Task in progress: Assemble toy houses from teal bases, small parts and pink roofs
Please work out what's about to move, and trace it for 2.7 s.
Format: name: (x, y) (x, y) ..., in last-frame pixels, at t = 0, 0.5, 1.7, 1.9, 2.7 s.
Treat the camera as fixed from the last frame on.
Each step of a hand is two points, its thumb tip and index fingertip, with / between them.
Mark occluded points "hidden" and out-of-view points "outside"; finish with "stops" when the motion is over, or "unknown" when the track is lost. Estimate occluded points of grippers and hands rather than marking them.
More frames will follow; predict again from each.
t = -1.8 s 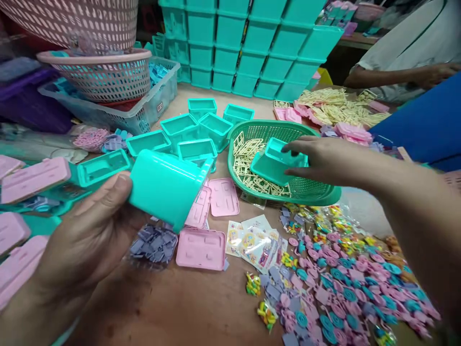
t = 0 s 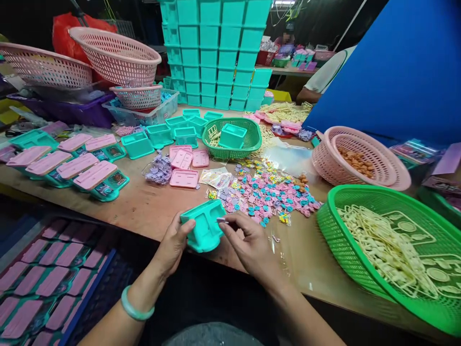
teal toy house base: (204, 226) (209, 227) (225, 228) (217, 230) (208, 235)
small brown bear figure: hidden hidden hidden (267, 191) (243, 228)
left hand: (195, 217)/(198, 211) (201, 219)/(201, 210) (221, 200)/(224, 199) (213, 206)/(215, 206) (218, 217)/(213, 215)
right hand: (223, 221)/(220, 223) (211, 224)/(209, 230) (301, 183)/(295, 179) (268, 195)/(266, 190) (241, 229)/(239, 227)

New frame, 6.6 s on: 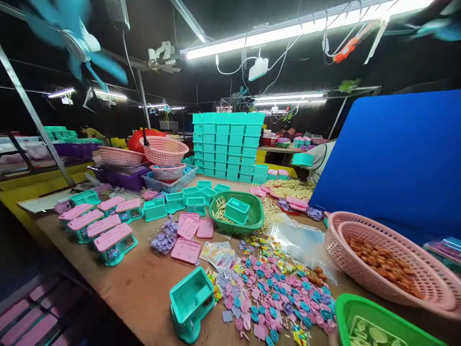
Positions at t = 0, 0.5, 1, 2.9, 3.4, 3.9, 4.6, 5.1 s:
teal toy house base: (237, 210) (237, 210) (237, 210) (237, 210) (237, 210) (237, 210) (211, 174) (197, 180)
dark green oval basket: (237, 213) (237, 213) (237, 213) (237, 213) (237, 213) (237, 213) (210, 179) (198, 182)
bunch of cream plastic frames: hidden hidden hidden (267, 206) (267, 206) (267, 206) (257, 210) (253, 212)

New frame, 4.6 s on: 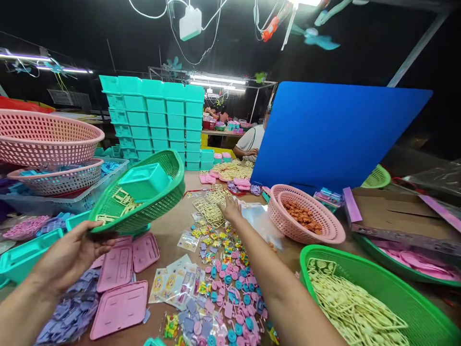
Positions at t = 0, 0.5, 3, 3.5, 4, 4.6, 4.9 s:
teal toy house base: (153, 343) (153, 343) (153, 343) (153, 343) (153, 343) (153, 343) outside
teal toy house base: (144, 182) (118, 195) (147, 202) (183, 178) (215, 193) (216, 211) (216, 211)
dark green oval basket: (139, 195) (117, 204) (133, 206) (178, 179) (210, 193) (212, 212) (212, 212)
bunch of cream plastic frames: (212, 207) (208, 209) (192, 236) (193, 244) (194, 254) stops
left hand: (105, 226)/(111, 220) (80, 245)/(78, 241) (99, 231)/(100, 231) (152, 200)/(152, 198) (195, 202)/(190, 197) outside/(78, 325) outside
right hand: (218, 206)/(224, 198) (210, 202)/(214, 197) (206, 235)/(194, 226) unknown

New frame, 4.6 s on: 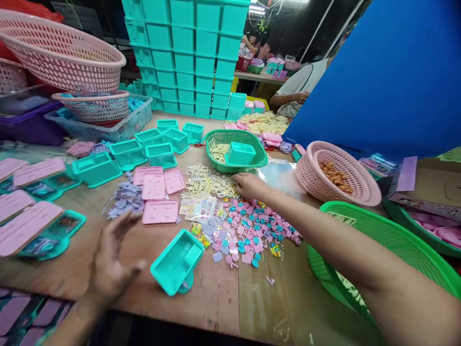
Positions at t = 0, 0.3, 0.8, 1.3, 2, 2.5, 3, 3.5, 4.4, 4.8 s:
teal toy house base: (177, 261) (183, 240) (179, 248) (180, 249) (179, 253) (173, 257) (165, 259) (174, 291) (173, 286) (119, 292)
small brown bear figure: hidden hidden (181, 259) (184, 257) (186, 252) (181, 259) (174, 259) hidden hidden (146, 272)
clear plastic window piece: hidden (238, 189) (202, 244) (194, 241) (193, 236) (183, 260) (175, 260) hidden hidden (144, 277)
pink roof panel: (153, 186) (153, 186) (153, 186) (153, 186) (153, 186) (153, 186) (153, 186) (153, 186) (168, 187) (186, 189)
left hand: (154, 248)/(134, 205) (180, 273)/(164, 244) (156, 271)/(159, 253) (159, 262)/(162, 247) (162, 256)/(162, 248) (152, 264)/(159, 249) (144, 261)/(157, 246) (146, 283)/(141, 237) (162, 320)/(164, 262) (95, 288)/(120, 261)
right hand: (237, 184)/(232, 181) (234, 185)/(233, 184) (203, 244)/(203, 242) (197, 241)/(197, 242) (198, 236)/(196, 239) (185, 255)/(183, 228) (167, 256)/(171, 229) (191, 250)/(190, 223) (159, 186)/(156, 184) (186, 281)/(169, 285)

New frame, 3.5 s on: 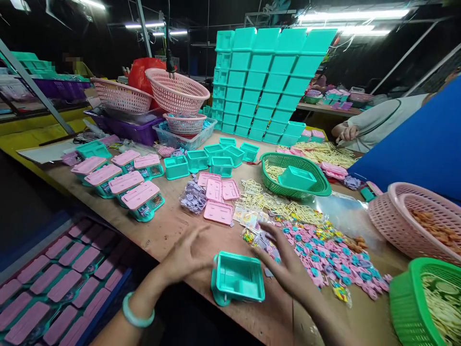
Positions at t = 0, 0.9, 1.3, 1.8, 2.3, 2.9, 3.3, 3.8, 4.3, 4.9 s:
teal toy house base: (238, 278) (237, 273) (202, 257) (212, 258) (216, 259) (219, 260) (224, 263) (223, 261) (222, 262) (236, 265)
small brown bear figure: hidden hidden (215, 252) (225, 247) (231, 250) (235, 254) hidden hidden hidden hidden
small purple door piece: hidden hidden hidden (254, 264) (227, 267) (227, 266) (226, 289) (224, 288) (223, 288) (252, 287)
clear plastic window piece: hidden hidden (214, 256) (226, 249) hidden hidden hidden hidden hidden hidden
pink roof panel: (214, 189) (227, 192) (246, 195) stops
left hand: (216, 261)/(211, 224) (225, 299)/(224, 252) (187, 246)/(193, 237) (204, 253)/(201, 245) (216, 262)/(209, 251) (220, 265)/(210, 253) (219, 291)/(212, 247) (225, 298)/(208, 242) (214, 287)/(212, 243) (233, 318)/(220, 237)
right hand: (254, 248)/(255, 225) (223, 188)/(219, 186) (245, 276)/(228, 273) (246, 271)/(248, 269) (227, 278)/(228, 265) (223, 276)/(226, 265) (230, 298)/(230, 264) (230, 289)/(226, 271) (229, 291)/(226, 268) (243, 306)/(260, 277)

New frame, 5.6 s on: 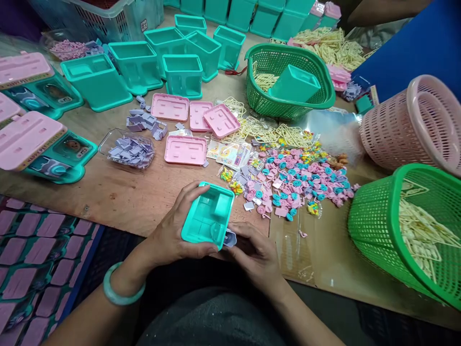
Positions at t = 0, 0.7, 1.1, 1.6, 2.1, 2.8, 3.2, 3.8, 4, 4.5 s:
teal toy house base: (208, 216) (207, 215) (199, 218) (200, 221) (203, 220) (185, 217) (186, 231) (198, 231) (215, 230) (201, 226)
small brown bear figure: hidden hidden hidden hidden hidden (205, 215) (198, 221) (210, 217) (229, 219) (214, 214)
small purple door piece: (230, 238) (229, 236) (206, 247) (201, 252) (200, 251) (181, 235) (176, 235) (183, 230) (205, 230) (190, 224)
clear plastic window piece: hidden hidden hidden hidden hidden (205, 220) (203, 224) (213, 221) (232, 221) (217, 214)
left hand: (216, 250)/(210, 187) (213, 251)/(187, 186) (212, 243)/(168, 205) (202, 251)/(166, 207) (196, 248)/(174, 204) (178, 234)/(167, 196) (174, 227)/(173, 211) (173, 218)/(176, 215) (197, 220)/(198, 214) (181, 217)/(189, 209)
right hand: (228, 242)/(226, 229) (226, 252)/(230, 221) (211, 245)/(202, 228) (210, 248)/(202, 234) (200, 252)/(195, 236) (197, 235)/(192, 194) (186, 231)/(189, 199) (293, 220)/(283, 218) (281, 205)/(272, 205) (258, 208)/(253, 211)

